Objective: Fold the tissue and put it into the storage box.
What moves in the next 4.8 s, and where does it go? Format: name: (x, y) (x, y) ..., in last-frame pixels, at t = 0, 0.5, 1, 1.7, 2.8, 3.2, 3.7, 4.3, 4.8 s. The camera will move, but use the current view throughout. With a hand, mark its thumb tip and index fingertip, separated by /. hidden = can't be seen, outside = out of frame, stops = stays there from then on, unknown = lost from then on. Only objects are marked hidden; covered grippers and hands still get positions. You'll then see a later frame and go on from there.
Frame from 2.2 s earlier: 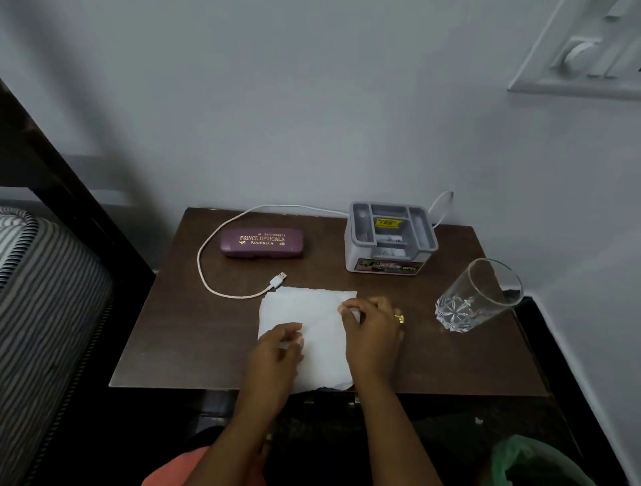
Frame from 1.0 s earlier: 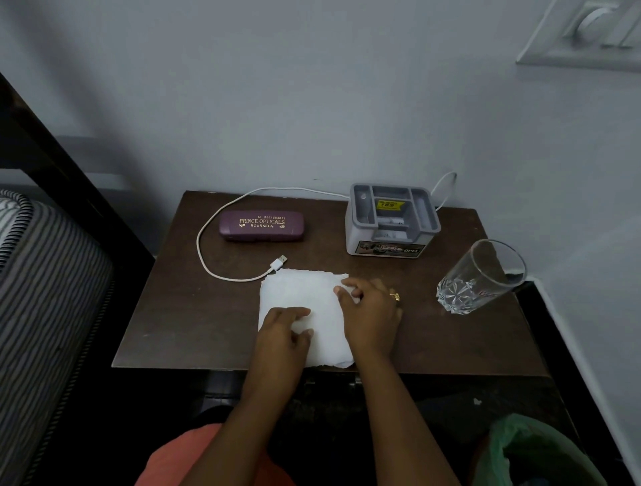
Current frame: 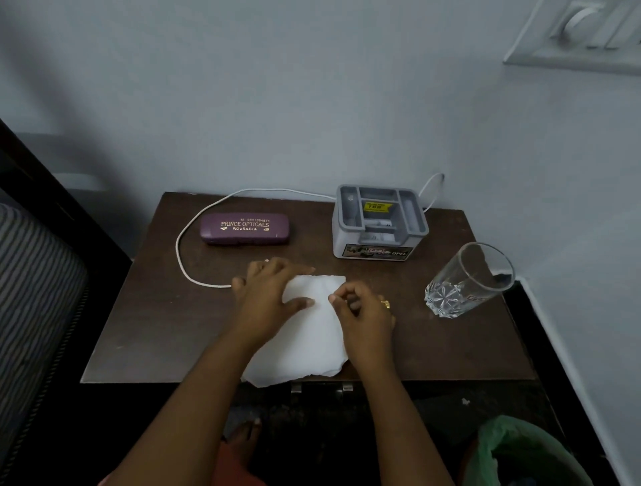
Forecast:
white paper tissue: (302, 329) (302, 330) (306, 328) (311, 326) (305, 319) (323, 297) (305, 324) (302, 322) (297, 305)
left hand: (314, 294)/(315, 265) (308, 279)/(312, 277) (317, 277)/(318, 271) (320, 280)/(325, 259) (328, 281)/(333, 266) (294, 256)/(317, 274) (275, 296)/(287, 293) (259, 290)/(275, 280) (270, 291)/(266, 265)
right hand: (330, 295)/(334, 300) (316, 292)/(323, 283) (331, 297)/(341, 287) (337, 290)/(347, 292) (327, 290)/(329, 294) (342, 274)/(331, 264) (333, 315)/(325, 305) (350, 313)/(334, 316) (363, 268)/(342, 263)

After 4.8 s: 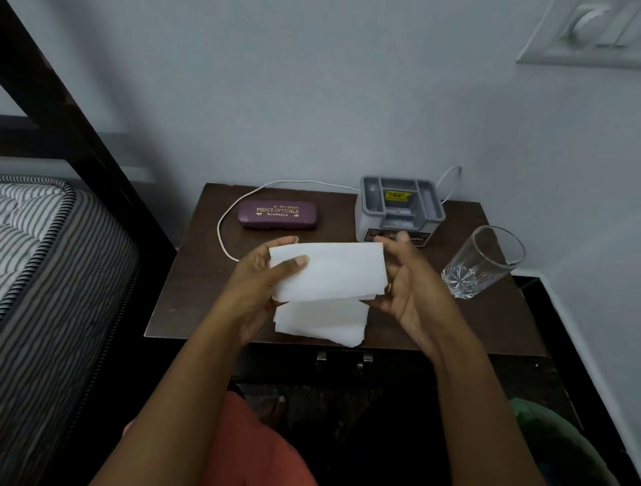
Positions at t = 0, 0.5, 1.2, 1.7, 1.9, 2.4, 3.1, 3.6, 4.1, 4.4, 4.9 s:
white paper tissue: (329, 271) (391, 238) (413, 150) (415, 154) (417, 151) (409, 159) (403, 172) stops
white paper tissue: (322, 319) (322, 319) (322, 319) (322, 319) (322, 319) (322, 319) (322, 319) (322, 319) (322, 319) (322, 319) (325, 298)
left hand: (306, 259)/(302, 238) (389, 232)/(386, 226) (405, 143)/(407, 140) (410, 140)/(409, 142) (411, 137)/(410, 140) (397, 172)/(390, 179) (393, 176)/(388, 170) (392, 167)/(386, 171) (305, 235)/(312, 227) (324, 302)/(333, 285) (323, 300)/(330, 286)
right hand: (386, 240)/(367, 238) (390, 217)/(391, 165) (401, 178)/(413, 164) (404, 186)/(408, 180) (399, 187)/(397, 178) (402, 184)/(408, 176) (404, 182)/(406, 175) (404, 175)/(409, 166) (387, 235)/(393, 232) (366, 280)/(370, 280) (360, 284)/(362, 272)

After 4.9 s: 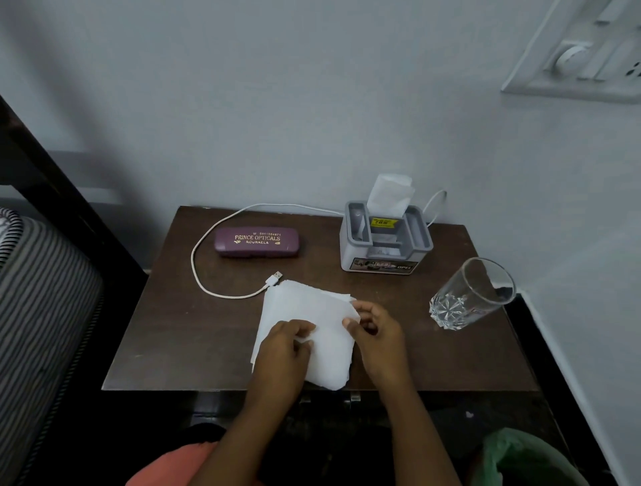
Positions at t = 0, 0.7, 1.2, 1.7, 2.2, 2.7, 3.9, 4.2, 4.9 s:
white paper tissue: (309, 332) (315, 332) (316, 327) (314, 323) (329, 317) (321, 328) (313, 330) stops
left hand: (306, 338)/(314, 322) (304, 340)/(302, 324) (310, 304)/(288, 274) (296, 301)/(283, 272) (302, 295)/(278, 257) (278, 273)/(311, 287) (269, 293)/(293, 308) (271, 300)/(291, 307) (271, 303)/(288, 308)
right hand: (345, 319)/(348, 307) (347, 306)/(352, 307) (349, 300)/(351, 284) (340, 306)/(347, 287) (338, 299)/(335, 278) (336, 305)/(342, 281) (274, 355)/(278, 340) (283, 347)/(277, 345) (257, 394)/(274, 366)

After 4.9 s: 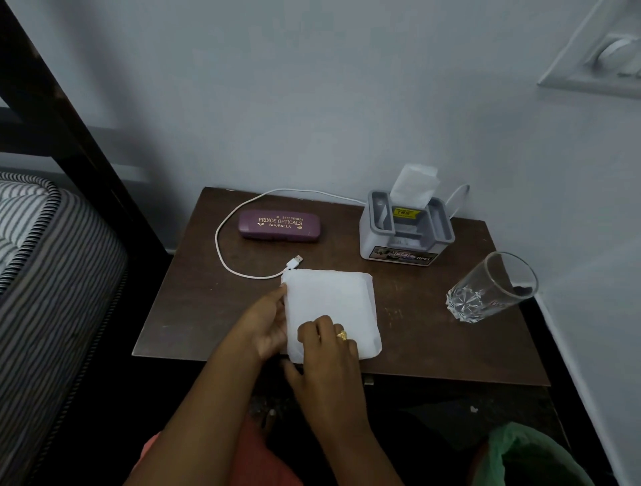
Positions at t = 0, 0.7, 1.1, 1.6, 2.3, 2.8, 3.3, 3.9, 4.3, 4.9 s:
white paper tissue: (330, 312) (366, 280) (350, 289) (334, 305) (367, 308) (331, 338) (328, 323) (341, 320) (423, 259) (425, 187)
left hand: (292, 286)/(308, 292) (311, 295)/(314, 292) (303, 300)/(313, 292) (293, 274)/(312, 289) (341, 261)/(345, 273) (313, 316)/(317, 312) (302, 294)/(316, 285) (331, 303)/(324, 265) (411, 262)/(415, 250) (422, 188)/(416, 190)
right hand: (278, 370)/(295, 345) (382, 258)/(386, 256) (321, 342)/(311, 321) (297, 335)/(293, 331) (424, 287)/(380, 282) (361, 324)/(355, 312) (378, 323)/(365, 325) (385, 292)/(373, 282) (427, 243)/(429, 216) (425, 201)/(425, 171)

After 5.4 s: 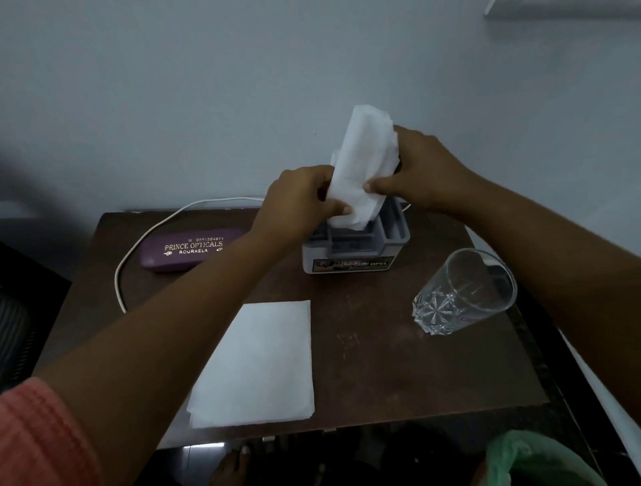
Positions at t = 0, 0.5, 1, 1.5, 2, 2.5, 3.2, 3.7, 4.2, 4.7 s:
white paper tissue: (363, 167) (352, 182) (360, 178) (351, 186) (356, 189) (357, 206) (353, 197) (354, 200) stops
white paper tissue: (258, 364) (258, 364) (258, 364) (258, 364) (258, 364) (258, 364) (258, 364) (258, 364) (258, 364) (236, 378)
left hand: (351, 208)/(344, 184) (350, 202)/(330, 182) (351, 199)/(335, 187) (342, 183)/(333, 170) (352, 211)/(327, 173) (350, 210)/(333, 188) (344, 209)/(325, 186) (346, 187)/(331, 184) (290, 208)/(282, 196) (222, 342)/(211, 378)
right hand: (363, 183)/(365, 136) (361, 179)/(357, 147) (366, 183)/(363, 145) (362, 183)/(361, 158) (368, 179)/(369, 160) (362, 200)/(363, 181) (360, 209)/(361, 172) (355, 203)/(365, 178) (382, 186)/(407, 161) (286, 372)/(308, 356)

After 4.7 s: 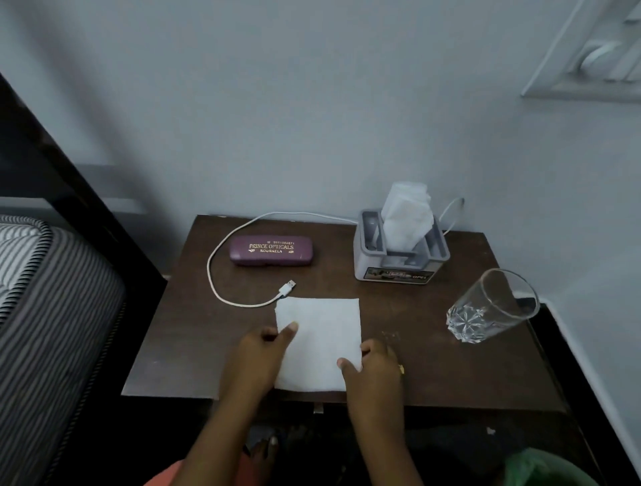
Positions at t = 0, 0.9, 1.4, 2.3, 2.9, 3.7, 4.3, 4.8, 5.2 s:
white paper tissue: (317, 343) (332, 340) (333, 334) (326, 293) (349, 293) (421, 210) (410, 225) (407, 238) (406, 242)
left hand: (295, 322)/(283, 350) (305, 333)/(306, 315) (305, 339)/(302, 312) (328, 325)/(332, 291) (333, 305)/(350, 288) (423, 195)/(419, 189) (411, 207)/(401, 211) (409, 223)/(403, 224) (399, 239)/(393, 230)
right hand: (341, 354)/(358, 344) (354, 334)/(349, 322) (360, 329)/(352, 320) (335, 322)/(333, 285) (335, 306)/(332, 292) (416, 240)/(427, 229) (408, 247)/(421, 224) (403, 244)/(421, 220) (407, 247)/(424, 220)

